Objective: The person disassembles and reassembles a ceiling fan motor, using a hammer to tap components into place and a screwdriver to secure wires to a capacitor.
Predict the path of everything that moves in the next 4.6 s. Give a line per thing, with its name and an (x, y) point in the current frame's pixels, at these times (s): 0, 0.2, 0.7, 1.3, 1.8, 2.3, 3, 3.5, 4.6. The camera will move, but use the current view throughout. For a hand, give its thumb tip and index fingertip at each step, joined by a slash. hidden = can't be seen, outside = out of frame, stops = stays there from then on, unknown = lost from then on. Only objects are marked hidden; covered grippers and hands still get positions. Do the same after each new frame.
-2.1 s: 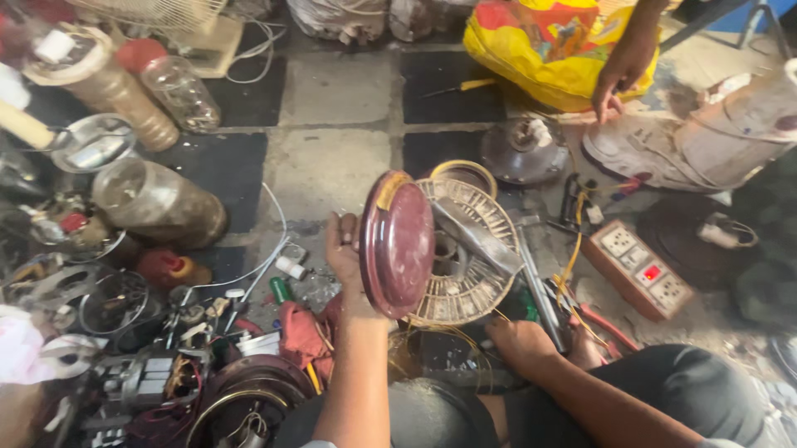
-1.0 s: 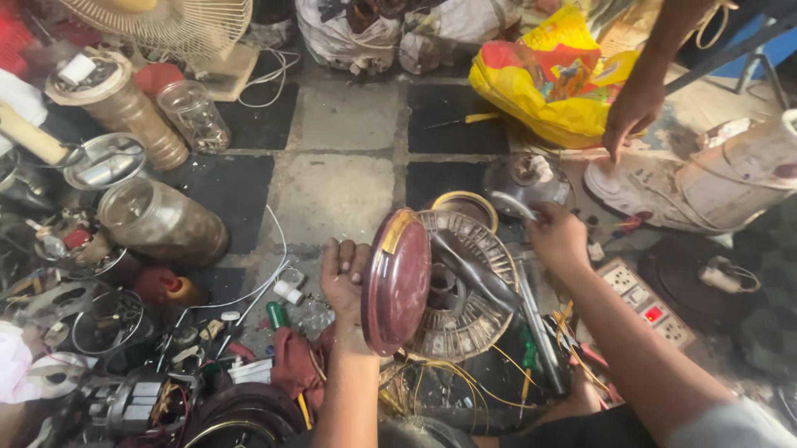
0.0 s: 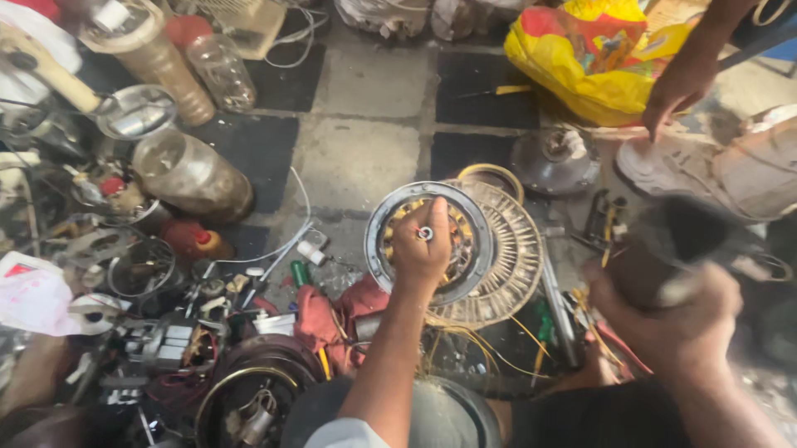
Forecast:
maroon fan motor cover: (430, 243) (424, 243) (356, 147) stops
copper-wound stator with shaft: (430, 241) (426, 245) (426, 253) (403, 235) (409, 241) (457, 256) (477, 257) (498, 265) (498, 234)
thin gold trim strip: hidden hidden hidden (392, 178) (392, 178) (392, 178) (392, 178) (397, 181) (584, 204)
steel hammering bar: (673, 255) (547, 292) (548, 333) (539, 334) (506, 357) stops
left hand: (442, 201)/(447, 223) (469, 211)/(461, 231) (434, 204)/(446, 231) (343, 204)/(356, 227) (346, 205)/(358, 231) (398, 204)/(410, 234) (426, 212)/(438, 224) (382, 199)/(376, 182) (501, 231)/(506, 229)
right hand: (583, 302)/(613, 284) (548, 319)/(567, 279) (534, 361)/(552, 332) (522, 357)/(533, 352) (530, 339)/(529, 318) (511, 283)/(509, 260) (505, 257)/(486, 272) (522, 271)/(501, 281) (631, 243)/(615, 252)

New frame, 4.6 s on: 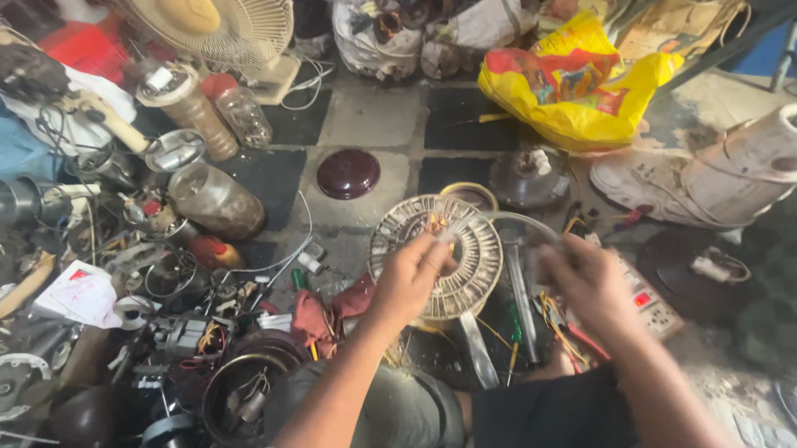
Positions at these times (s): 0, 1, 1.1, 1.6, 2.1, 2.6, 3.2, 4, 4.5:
copper-wound stator with shaft: (436, 246) (422, 250) (423, 246) (429, 261) (428, 264) (434, 257) (430, 261) (460, 283) (430, 276)
thin gold trim strip: (504, 218) (465, 208) (463, 208) (563, 228) hidden hidden hidden hidden hidden
left hand: (436, 243)/(445, 242) (410, 246)/(401, 233) (412, 245)/(402, 230) (413, 249)/(402, 239) (427, 249)/(413, 238) (428, 249)/(414, 235) (415, 245)/(412, 235) (440, 274)/(440, 250) (397, 259)/(424, 249)
right hand: (556, 253)/(550, 263) (484, 211)/(484, 208) (486, 213)/(487, 210) (600, 241)/(603, 243) (731, 400)/(739, 390) (483, 299)/(489, 270) (452, 270)/(459, 266) (489, 277)/(468, 264) (453, 279)/(461, 273)

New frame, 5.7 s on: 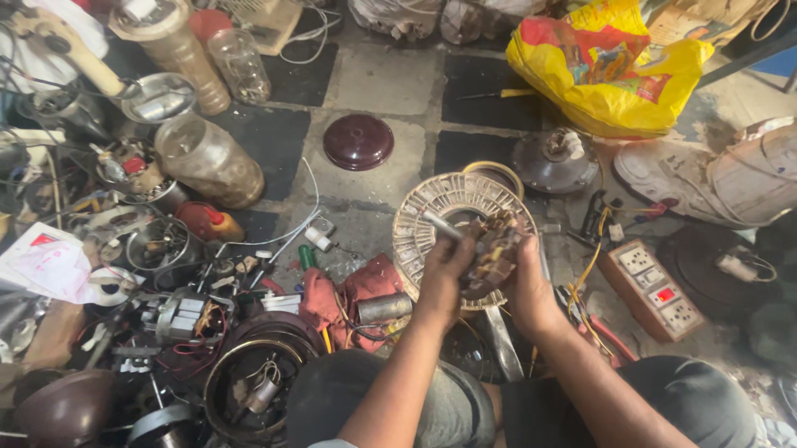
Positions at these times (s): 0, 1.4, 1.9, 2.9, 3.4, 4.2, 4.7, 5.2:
copper-wound stator with shaft: (491, 254) (470, 251) (485, 243) (327, 217) (250, 230) (272, 227) (281, 228) (286, 228)
beige ribbed plastic spool: (464, 238) (464, 238) (464, 238) (475, 239) (492, 244) (499, 238) stops
short steel pipe: (384, 307) (384, 307) (384, 307) (384, 307) (384, 307) (367, 309) (373, 257) (389, 208)
left hand: (476, 243)/(481, 233) (446, 236)/(469, 220) (437, 222)/(440, 218) (277, 229)/(296, 208) (192, 251)/(206, 225) (203, 246)/(227, 225) (214, 245)/(234, 229) (215, 245)/(249, 221)
right hand: (531, 239)/(498, 222) (522, 235)/(507, 217) (528, 234)/(508, 228) (539, 256)/(516, 246) (558, 255)/(546, 256) (378, 331)/(363, 277) (384, 283)/(393, 238) (393, 223)/(402, 198)

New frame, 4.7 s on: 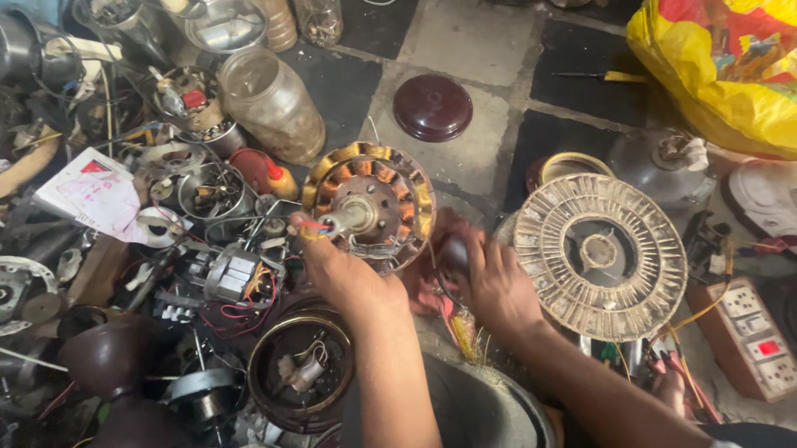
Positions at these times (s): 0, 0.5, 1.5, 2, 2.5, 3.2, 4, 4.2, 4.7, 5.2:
copper-wound stator with shaft: (369, 208) (376, 210) (401, 209) (453, 190) (454, 196) (449, 196) (480, 209) (504, 204) (503, 207) (511, 206)
short steel pipe: (456, 253) (466, 192) hidden hidden hidden hidden hidden (455, 221) stops
red cloth rag: (438, 268) (438, 268) (468, 209) (490, 213) (434, 249) stops
left hand: (296, 220)/(312, 199) (299, 221)/(331, 193) (336, 205)/(353, 197) (421, 161)/(422, 176) (431, 167)/(427, 181) (425, 167)/(420, 183) (447, 184)/(482, 175) (482, 180)/(505, 170) (499, 177)/(510, 170) (500, 178)/(521, 167)
right hand: (456, 281)/(477, 233) (465, 208)/(480, 182) (442, 228)/(460, 197) (446, 225)/(455, 220) (444, 223)/(450, 213) (468, 200)/(471, 193) (517, 257)/(518, 224) (516, 235)/(523, 230) (529, 229)/(530, 218) (539, 231)/(541, 222)

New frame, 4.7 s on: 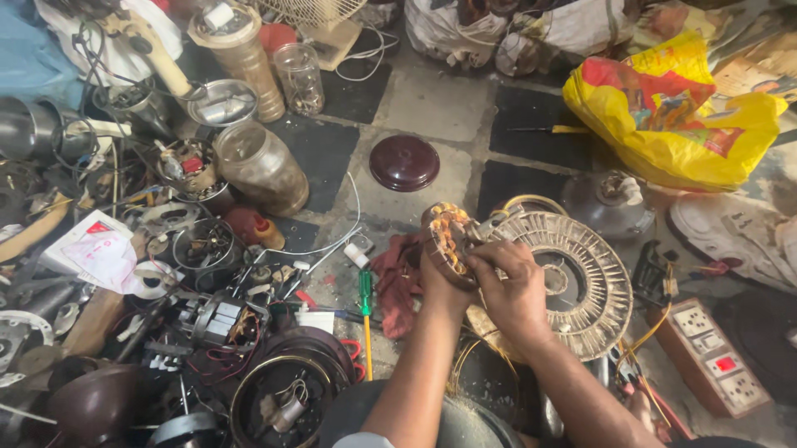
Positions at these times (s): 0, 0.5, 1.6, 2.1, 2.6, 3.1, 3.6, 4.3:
left hand: (450, 220)/(459, 214) (451, 221)/(468, 211) (453, 225)/(475, 215) (426, 221)/(447, 215) (437, 225)/(458, 219) (431, 227)/(451, 224) (470, 236)/(474, 227) (432, 225)/(448, 220)
right hand: (473, 262)/(473, 252) (482, 264)/(483, 255) (546, 204)/(548, 208) (481, 259)/(477, 249) (474, 263)/(474, 255) (471, 263)/(472, 254) (484, 259)/(486, 253) (475, 267)/(479, 256)

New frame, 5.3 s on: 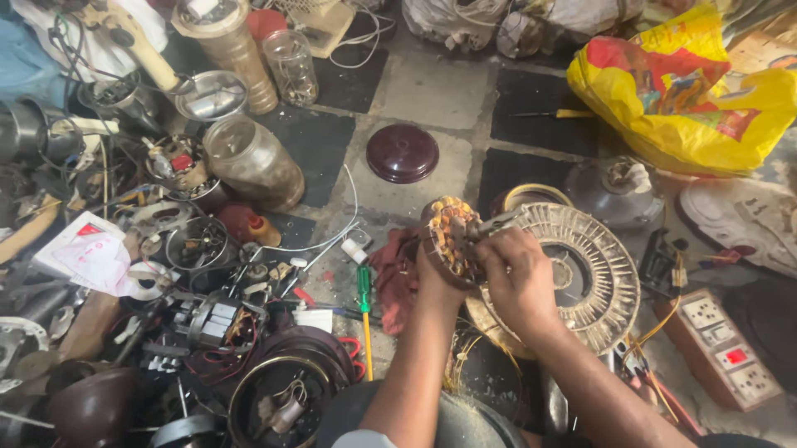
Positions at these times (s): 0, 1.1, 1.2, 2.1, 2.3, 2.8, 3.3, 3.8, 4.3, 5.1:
copper-wound stator with shaft: (453, 241) (450, 234) (450, 235) (454, 235) (455, 230) (450, 233) (445, 230) (450, 231) (453, 238) (430, 205)
left hand: (435, 209)/(453, 204) (465, 216)/(468, 205) (438, 208)/(453, 196) (425, 206)/(443, 194) (429, 206)/(449, 195) (428, 207)/(449, 197) (420, 202)/(444, 195) (423, 198)/(440, 192) (424, 202)/(445, 197) (376, 188)/(415, 177)
right hand: (484, 249)/(482, 246) (474, 249)/(468, 249) (478, 254)/(476, 249) (528, 244)/(521, 257) (492, 264)/(483, 260) (489, 246)/(474, 249) (503, 257)/(507, 251) (482, 263)/(477, 243) (477, 274)/(467, 266) (472, 165)/(467, 166)

